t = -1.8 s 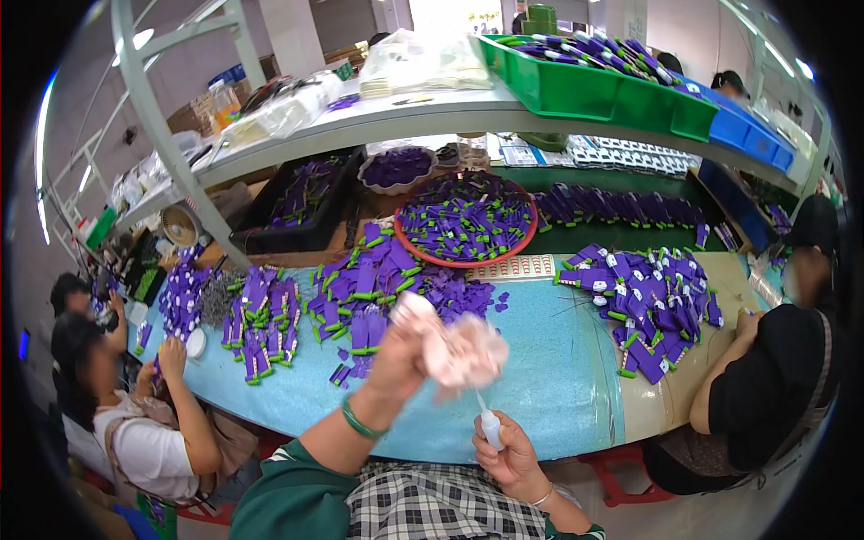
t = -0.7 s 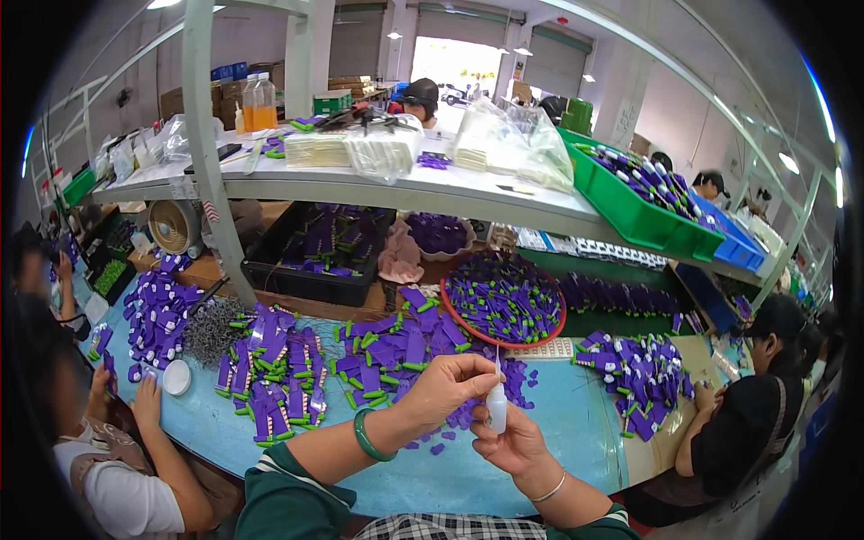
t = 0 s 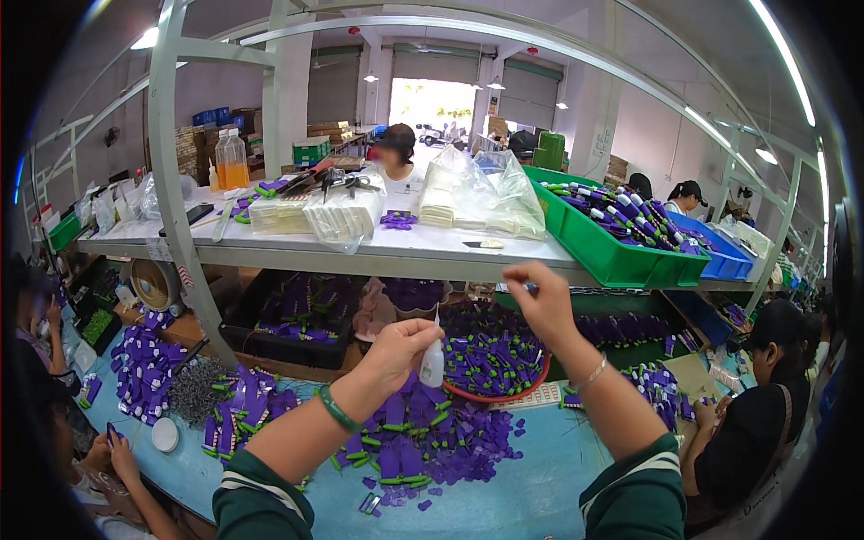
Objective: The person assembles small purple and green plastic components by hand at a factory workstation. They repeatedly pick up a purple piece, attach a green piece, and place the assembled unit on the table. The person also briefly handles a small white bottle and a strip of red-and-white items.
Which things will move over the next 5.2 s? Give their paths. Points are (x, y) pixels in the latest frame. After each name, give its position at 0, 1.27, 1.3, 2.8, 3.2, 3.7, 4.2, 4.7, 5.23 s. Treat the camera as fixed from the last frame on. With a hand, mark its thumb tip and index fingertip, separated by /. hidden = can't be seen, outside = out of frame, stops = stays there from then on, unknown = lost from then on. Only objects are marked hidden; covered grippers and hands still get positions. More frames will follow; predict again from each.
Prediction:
small white glue bottle: (432, 363) (473, 310) (473, 310) (451, 328) (451, 245) (457, 219) hidden hidden hidden
purple plastic body with green base: hidden hidden hidden hidden hidden hidden hidden (408, 454) (338, 494)
left hand: (437, 328)/(440, 332) (477, 276)/(479, 280) (477, 276)/(479, 280) (452, 303)/(454, 301) (395, 351)/(400, 339) (326, 475)/(328, 469) (370, 476)/(365, 462) (414, 470)/(400, 439) (345, 493)/(350, 495)
right hand: (510, 285)/(506, 275) (499, 253)/(494, 245) (499, 253)/(494, 245) (453, 340)/(457, 323) (448, 246)/(455, 240) (454, 222)/(461, 212) (533, 454)/(532, 466) (530, 480)/(528, 478) (538, 405)/(534, 397)

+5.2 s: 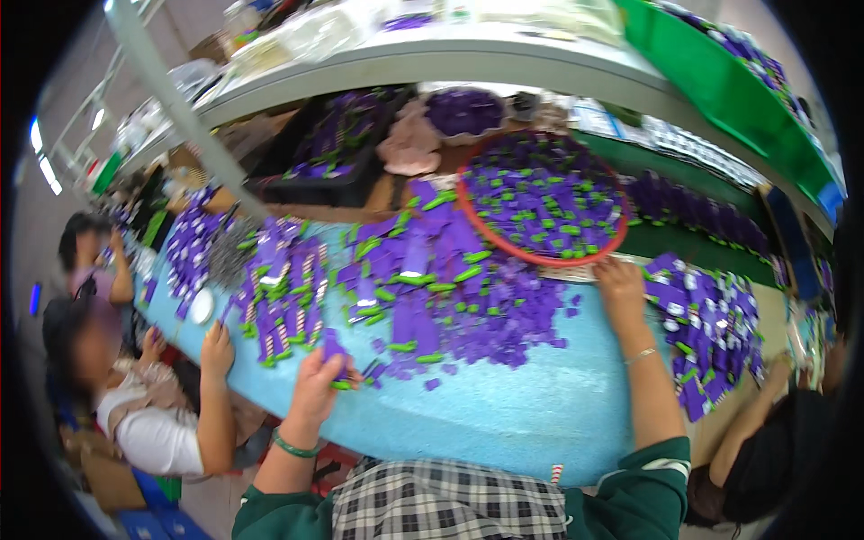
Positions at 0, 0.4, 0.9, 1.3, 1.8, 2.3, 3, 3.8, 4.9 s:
red-and-white sticker sheet: (574, 271) (589, 273) (489, 414) (519, 394) (512, 409) (485, 405) (476, 438) (467, 427) (467, 427)
purple plastic body with green base: (336, 359) (417, 354) (451, 384) (447, 391) (436, 396) (416, 384) (435, 392) (457, 389) (459, 390)
left hand: (343, 359)/(350, 361) (421, 353)/(428, 356) (463, 385)/(472, 387) (467, 399)/(466, 399) (457, 402)/(453, 397) (432, 389)/(431, 390) (452, 398)/(455, 400) (464, 396)/(473, 381) (471, 410)/(482, 389)
right hand: (601, 280)/(598, 268) (629, 298)/(628, 289) (533, 426)/(534, 416) (477, 411)/(478, 396) (465, 403)/(476, 400) (572, 422)/(579, 420) (457, 422)/(462, 418) (476, 405)/(482, 400) (472, 405)/(482, 405)

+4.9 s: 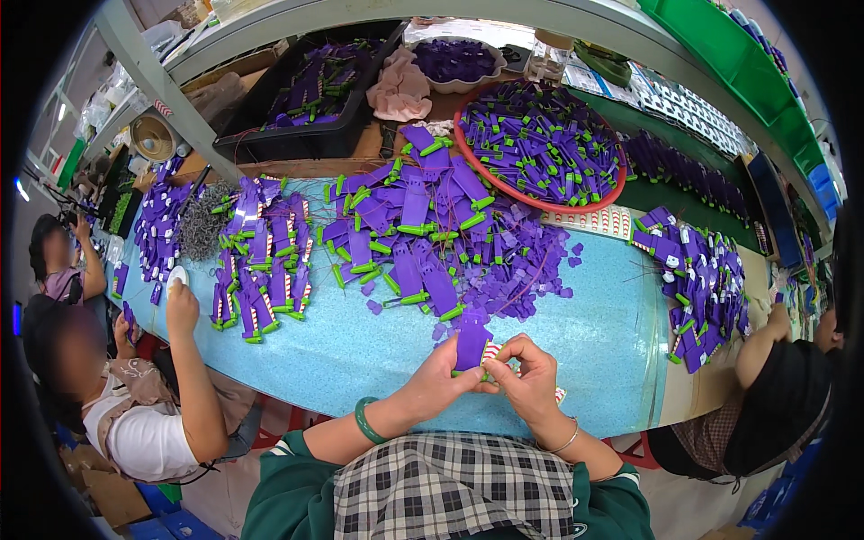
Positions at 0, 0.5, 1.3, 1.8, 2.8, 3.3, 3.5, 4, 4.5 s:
purple plastic body with green base: (471, 348) (481, 364) (475, 373) (480, 393) (468, 361) (483, 357) (482, 360) (483, 361) (494, 383)
small purple insert with green tip: hidden hidden hidden hidden (412, 339) (446, 347) (450, 345) (452, 345) (462, 372)
red-and-white teeth sticker: (490, 354) (491, 369) (494, 384) (496, 394) (501, 368) (503, 355) (504, 359) (507, 369) (510, 378)
left hand: (487, 369)/(495, 345) (481, 355)/(499, 378) (468, 377)/(469, 381) (461, 392)/(472, 393) (420, 351)/(418, 340) (457, 362)/(445, 355) (458, 358)/(451, 352) (451, 356)/(452, 338) (456, 381)/(461, 367)
right hand: (486, 363)/(496, 362) (475, 378)/(484, 332) (492, 353)/(489, 358) (470, 368)/(469, 387) (482, 374)/(467, 348) (491, 374)/(492, 343) (493, 371)/(490, 347) (495, 376)/(491, 352) (509, 391)/(492, 372)

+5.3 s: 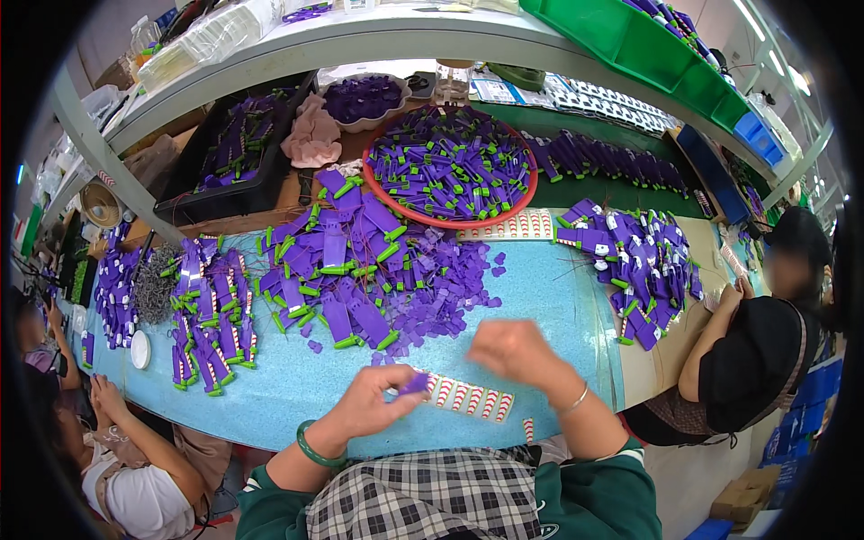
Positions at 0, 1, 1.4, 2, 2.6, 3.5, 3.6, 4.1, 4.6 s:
purple plastic body with green base: (412, 385) (436, 387) (441, 398) (553, 337) stops
purple plastic body with green base: hidden (372, 322) (372, 322) (381, 328) (383, 376) (391, 372) (395, 371) (409, 362) (410, 361)
left hand: (418, 397)/(419, 393) (443, 393)/(440, 383) (452, 402)/(451, 400) (359, 331)/(373, 314) (395, 379)/(391, 349) (411, 379)/(413, 382) (412, 383)/(417, 377) (411, 377)/(418, 349) (414, 385)/(419, 350)
right hand: (472, 358)/(475, 350) (444, 382)/(453, 372) (446, 389)/(452, 387) (449, 389)/(452, 371) (424, 389)/(423, 384) (428, 373)/(433, 358) (423, 384)/(427, 375) stops

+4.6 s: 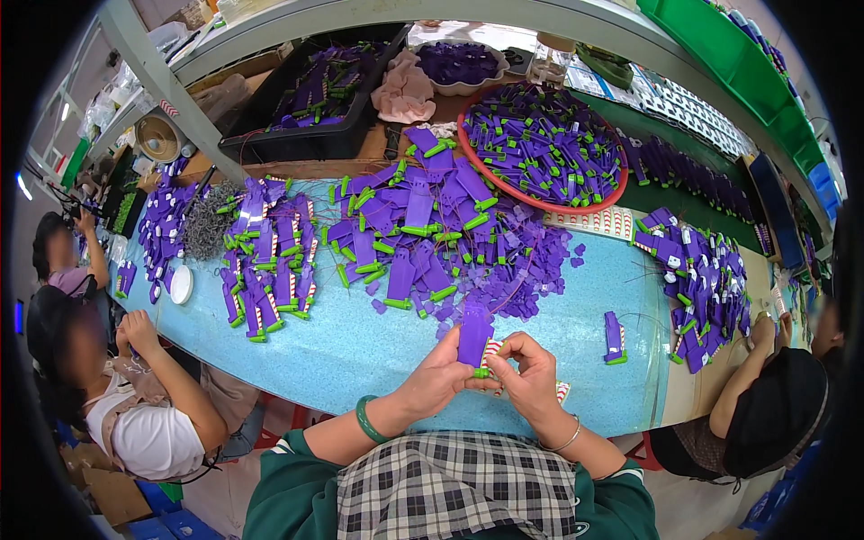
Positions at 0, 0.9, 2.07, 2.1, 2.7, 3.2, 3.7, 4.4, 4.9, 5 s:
purple plastic body with green base: (475, 337) (493, 376) (485, 381) (485, 379) (521, 343) (487, 361) (504, 354) (467, 375) (474, 364) (498, 375)
small purple insert with green tip: hidden hidden hidden hidden hidden (468, 381) (474, 342) hidden hidden hidden
red-and-white teeth sticker: (491, 351) hidden hidden hidden (533, 339) (501, 354) (521, 352) (482, 376) hidden hidden
left hand: (477, 363)/(487, 327) (496, 366)/(501, 395) (468, 384)/(477, 384) (467, 379)/(476, 379) (454, 276)/(442, 268) (470, 376)/(477, 384) (472, 357)/(474, 340) (485, 388)/(489, 379) (491, 375)/(489, 372) (510, 384)/(511, 377)
right hand: (487, 360)/(495, 357) (472, 381)/(473, 367) (499, 398)/(496, 412) (505, 401)/(500, 413) (522, 355)/(518, 341) (492, 377)/(487, 354) (509, 370)/(515, 340) (494, 397)/(497, 381) (562, 263)/(583, 237) (541, 259)/(567, 230)

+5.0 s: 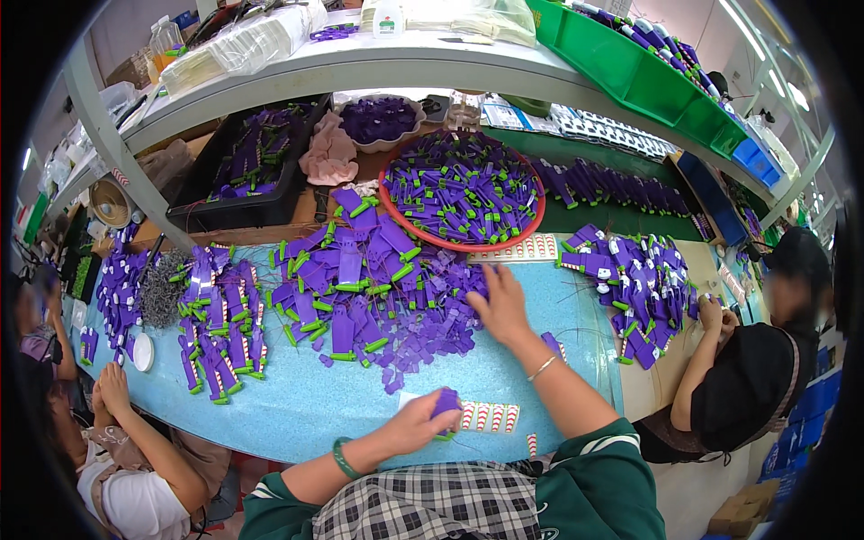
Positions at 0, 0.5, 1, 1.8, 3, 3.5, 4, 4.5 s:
purple plastic body with green base: (447, 409) (451, 408) (370, 377) (435, 406) (437, 383) (558, 354) stops
purple plastic body with green base: hidden hidden hidden (339, 335) (339, 335) (339, 333) (403, 391) (404, 392)
left hand: (459, 415)/(460, 409) (462, 404)/(468, 406) (373, 371)/(388, 370) (444, 411)/(439, 398) (439, 383)/(448, 382) (346, 343)/(324, 316) (413, 399)/(417, 387) (428, 399)/(427, 402)
right hand: (471, 295)/(492, 263) (408, 311)/(414, 275) (465, 365)/(459, 359) (450, 401)/(458, 392) (452, 405)/(453, 365) (505, 385)/(506, 352) (442, 411)/(440, 408) (441, 392)/(446, 382)

